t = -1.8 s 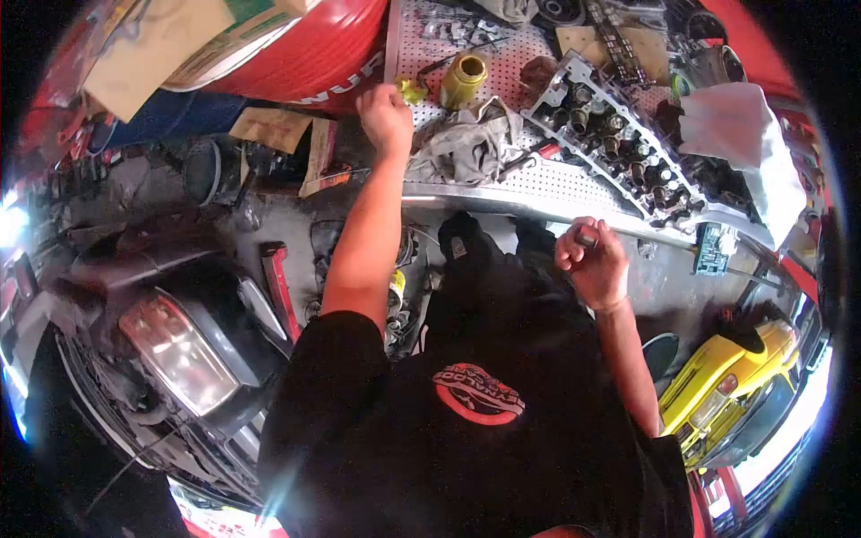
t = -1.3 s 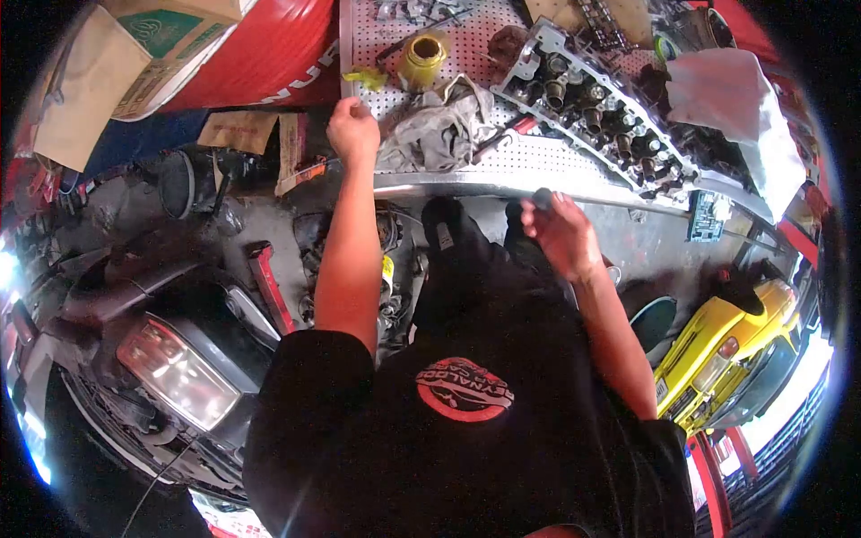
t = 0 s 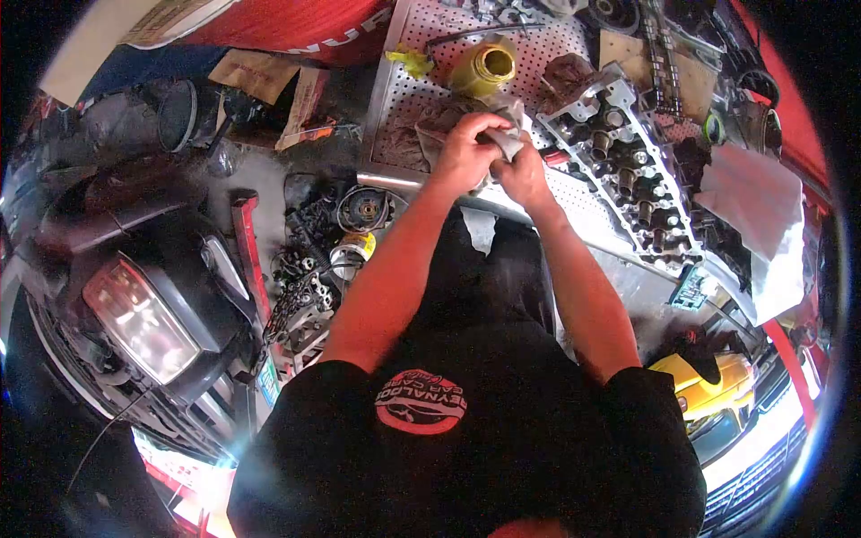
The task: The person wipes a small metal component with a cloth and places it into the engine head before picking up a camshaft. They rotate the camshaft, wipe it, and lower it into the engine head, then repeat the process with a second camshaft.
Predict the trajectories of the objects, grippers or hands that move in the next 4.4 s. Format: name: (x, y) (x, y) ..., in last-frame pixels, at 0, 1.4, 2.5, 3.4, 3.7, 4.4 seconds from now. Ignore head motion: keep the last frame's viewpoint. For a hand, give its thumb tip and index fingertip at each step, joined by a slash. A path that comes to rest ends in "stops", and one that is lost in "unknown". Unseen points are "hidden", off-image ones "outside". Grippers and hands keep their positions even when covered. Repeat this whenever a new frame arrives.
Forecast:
grey cloth rag: (451, 128) (480, 139) (462, 133) (445, 142) stops
small metal valve tappet: (500, 140) (531, 191) hidden (606, 213) (584, 164) (593, 161)
left hand: (501, 145)/(506, 125) (484, 175)/(476, 163) (506, 193)/(497, 185) (606, 226)/(608, 209) (590, 171)/(578, 161) (598, 160)/(585, 155)
right hand: (493, 161)/(497, 130) (535, 202)/(541, 187) (496, 140)/(481, 136) (612, 194)/(589, 197) (671, 185)/(674, 159) (642, 105)/(623, 93)

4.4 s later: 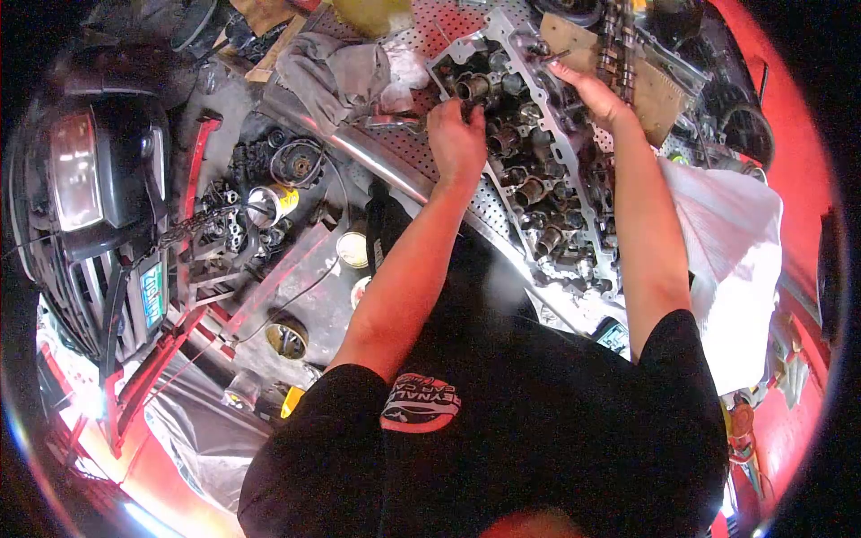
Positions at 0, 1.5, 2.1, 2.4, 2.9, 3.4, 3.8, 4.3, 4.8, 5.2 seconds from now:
left hand: (476, 110)/(462, 102) (477, 116)/(464, 109) (476, 114)/(462, 102) (477, 115)/(462, 103) (474, 114)/(459, 107) (463, 110)/(445, 97) (477, 103)/(433, 80) (479, 103)/(457, 87) (480, 108)/(468, 88) (465, 111)/(457, 97)

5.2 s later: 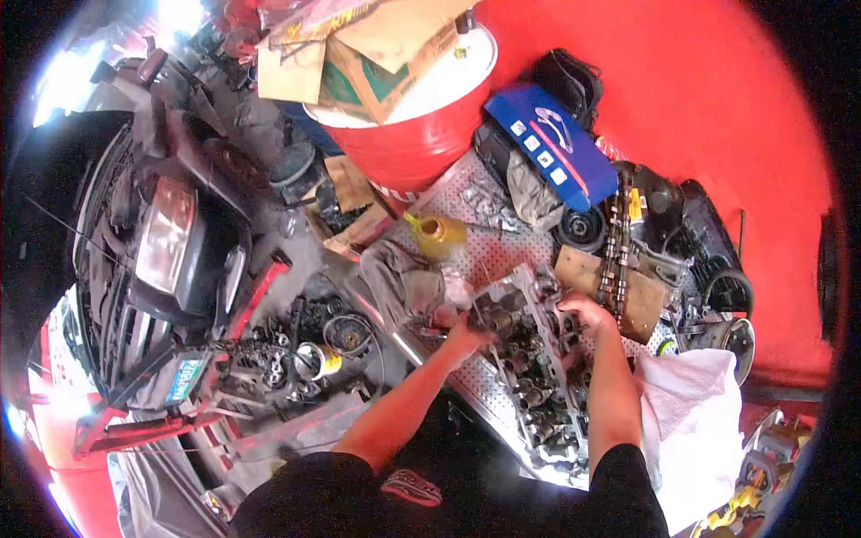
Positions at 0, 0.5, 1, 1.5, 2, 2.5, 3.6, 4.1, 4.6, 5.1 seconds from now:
grey cloth rag: (404, 282) (404, 282) (404, 282) (404, 282) (401, 270) (382, 263) (406, 273) stops
small metal valve tappet: (460, 54) (460, 54) (427, 102) (372, 197) (383, 286) (403, 256) (386, 249) (364, 300) (336, 344) (326, 357)
yellow plastic wrapper: (460, 52) (460, 52) (427, 100) (370, 193) (383, 285) (394, 253) (382, 249) (360, 300) (339, 345) (328, 354)
left hand: (493, 336)/(489, 324) (469, 79)/(456, 68) (474, 48)/(468, 47) (361, 202)/(367, 190) (379, 280)/(388, 275) (386, 256)/(395, 252) (368, 246)/(389, 238) (350, 285)/(363, 277) (317, 332)/(330, 335) (314, 346)/(319, 345)
right hand: (561, 309)/(554, 304) (594, 312)/(598, 306) (544, 301)/(548, 297) (397, 340)/(415, 329) (403, 275)/(402, 278) (401, 263)/(406, 257) (370, 276)/(408, 264) (357, 311)/(383, 291) (328, 353)/(338, 332) (323, 358)/(331, 337)

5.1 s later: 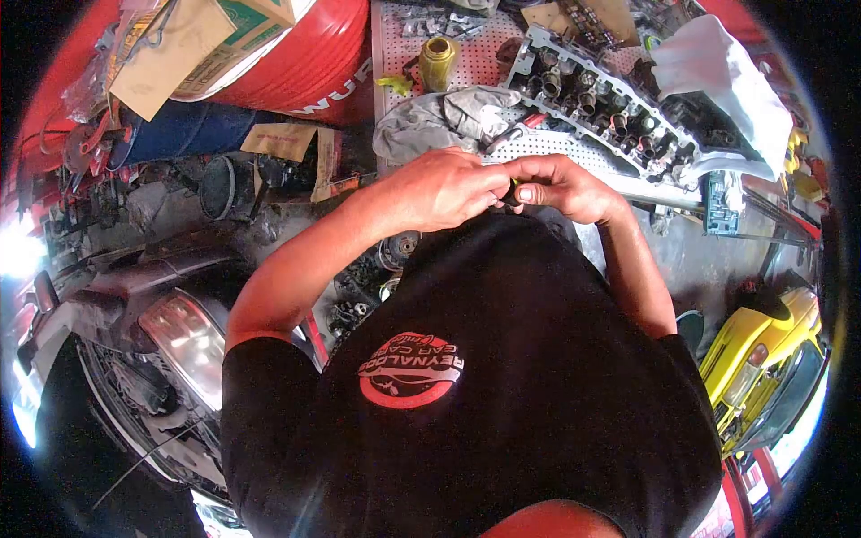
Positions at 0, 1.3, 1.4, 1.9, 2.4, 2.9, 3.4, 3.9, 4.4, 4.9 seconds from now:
small metal valve tappet: (511, 192) (529, 173) (526, 166) (537, 148) (521, 153) (518, 151) (519, 150) (542, 149) (530, 157) (527, 163)
yellow plastic wrapper: (513, 186) (529, 172) (527, 165) (541, 148) (523, 151) (517, 153) (518, 152) (543, 151) (531, 165) (527, 169)
left hand: (488, 199)/(491, 192) (515, 175)/(514, 166) (515, 176)/(511, 167) (511, 157)/(508, 140) (502, 153)/(496, 150) (501, 158)/(495, 154) (505, 152)/(501, 140) (491, 153)/(492, 135) (515, 158)/(514, 129) (509, 151)/(508, 126)
right hand: (516, 191)/(491, 175) (549, 152)/(520, 152) (550, 148)/(521, 147) (557, 131)/(525, 135) (546, 137)/(520, 134) (535, 139)/(516, 137) (537, 137)/(519, 135) (558, 139)/(539, 141) (543, 146)/(527, 151) (536, 148)/(518, 155)

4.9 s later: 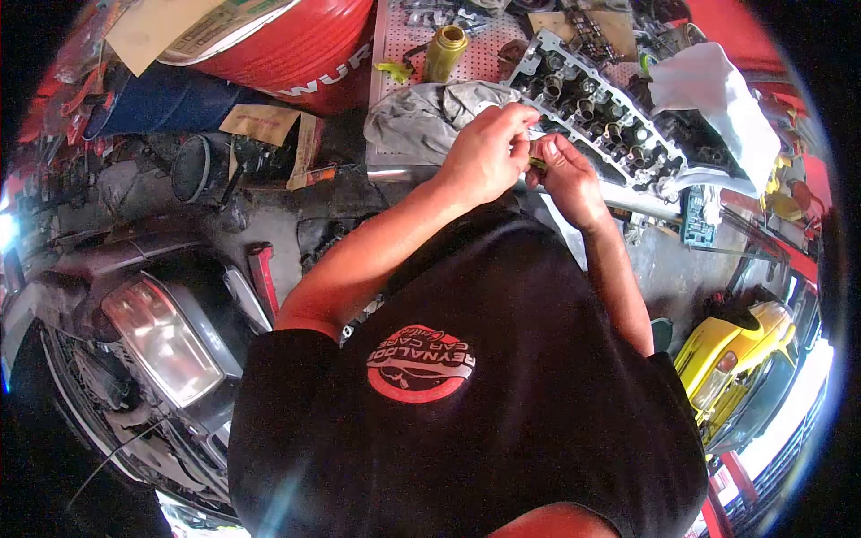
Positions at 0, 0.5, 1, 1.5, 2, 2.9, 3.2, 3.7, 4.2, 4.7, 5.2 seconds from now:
grey cloth rag: (424, 116) (424, 116) (424, 116) (424, 116) (424, 116) (424, 116) (424, 116) (424, 116) (459, 90) (451, 103) (459, 94)
small metal valve tappet: (540, 156) (535, 152) (545, 141) (554, 132) (552, 124) (535, 118) (537, 123) (512, 125) (482, 129) (471, 119) (459, 107)
yellow plastic wrapper: (537, 163) (529, 155) (518, 144) (507, 133) (404, 51) (394, 73) stops
left hand: (525, 142)/(529, 116) (521, 151)/(521, 134) (537, 171)/(531, 151) (491, 146)/(495, 125) (390, 56)/(393, 55) (389, 86)/(388, 78) (389, 74)/(388, 65) (394, 113)/(383, 99) (470, 109)/(467, 107) (433, 93)/(439, 96) (445, 104)/(448, 101)
right hand: (551, 143)/(531, 147) (547, 138)/(528, 134) (553, 129)/(538, 131) (569, 129)/(549, 123) (567, 124)/(545, 121) (518, 121)/(533, 100) (522, 125)/(535, 115) (527, 127)/(520, 123) (488, 115)/(475, 112) (461, 109)/(457, 112) (449, 113)/(452, 103)

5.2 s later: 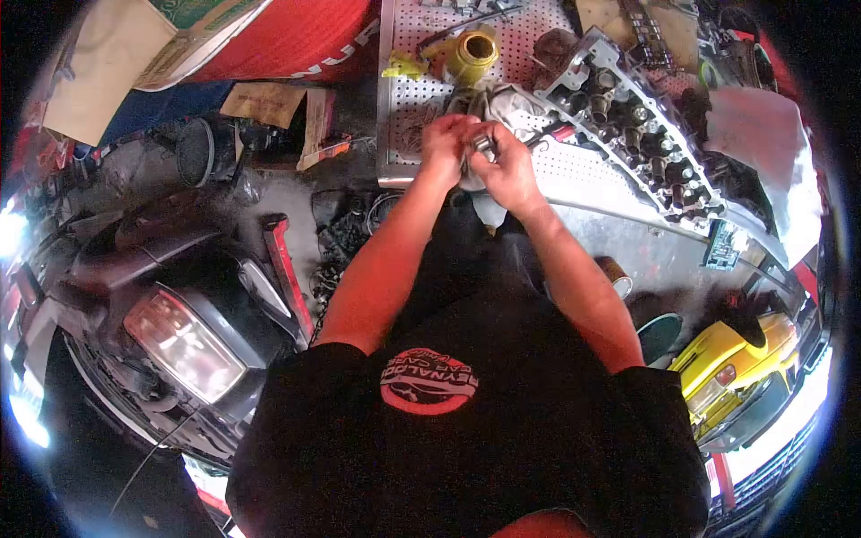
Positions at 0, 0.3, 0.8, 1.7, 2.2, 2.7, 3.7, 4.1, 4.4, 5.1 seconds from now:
grey cloth rag: (484, 114) (482, 122) (477, 118) (498, 124) (480, 132) (463, 123) stops
small metal valve tappet: (482, 143) hidden hidden hidden hidden (551, 153) hidden hidden hidden hidden
left hand: (466, 123)/(470, 119) (469, 130)/(482, 129) (483, 142)/(475, 135) (530, 167)/(518, 140) (460, 142)/(451, 132) (554, 171)/(541, 144) (581, 118)/(570, 105) (584, 117)/(574, 103) (582, 113)/(574, 104) (572, 106)/(563, 104)
right hand: (469, 151)/(475, 134) (498, 125)/(475, 121) (503, 133)/(478, 134) (520, 132)/(510, 132) (490, 131)/(476, 130) (552, 129)/(540, 143) (612, 19)/(604, 30) (609, 36)/(600, 42) stops

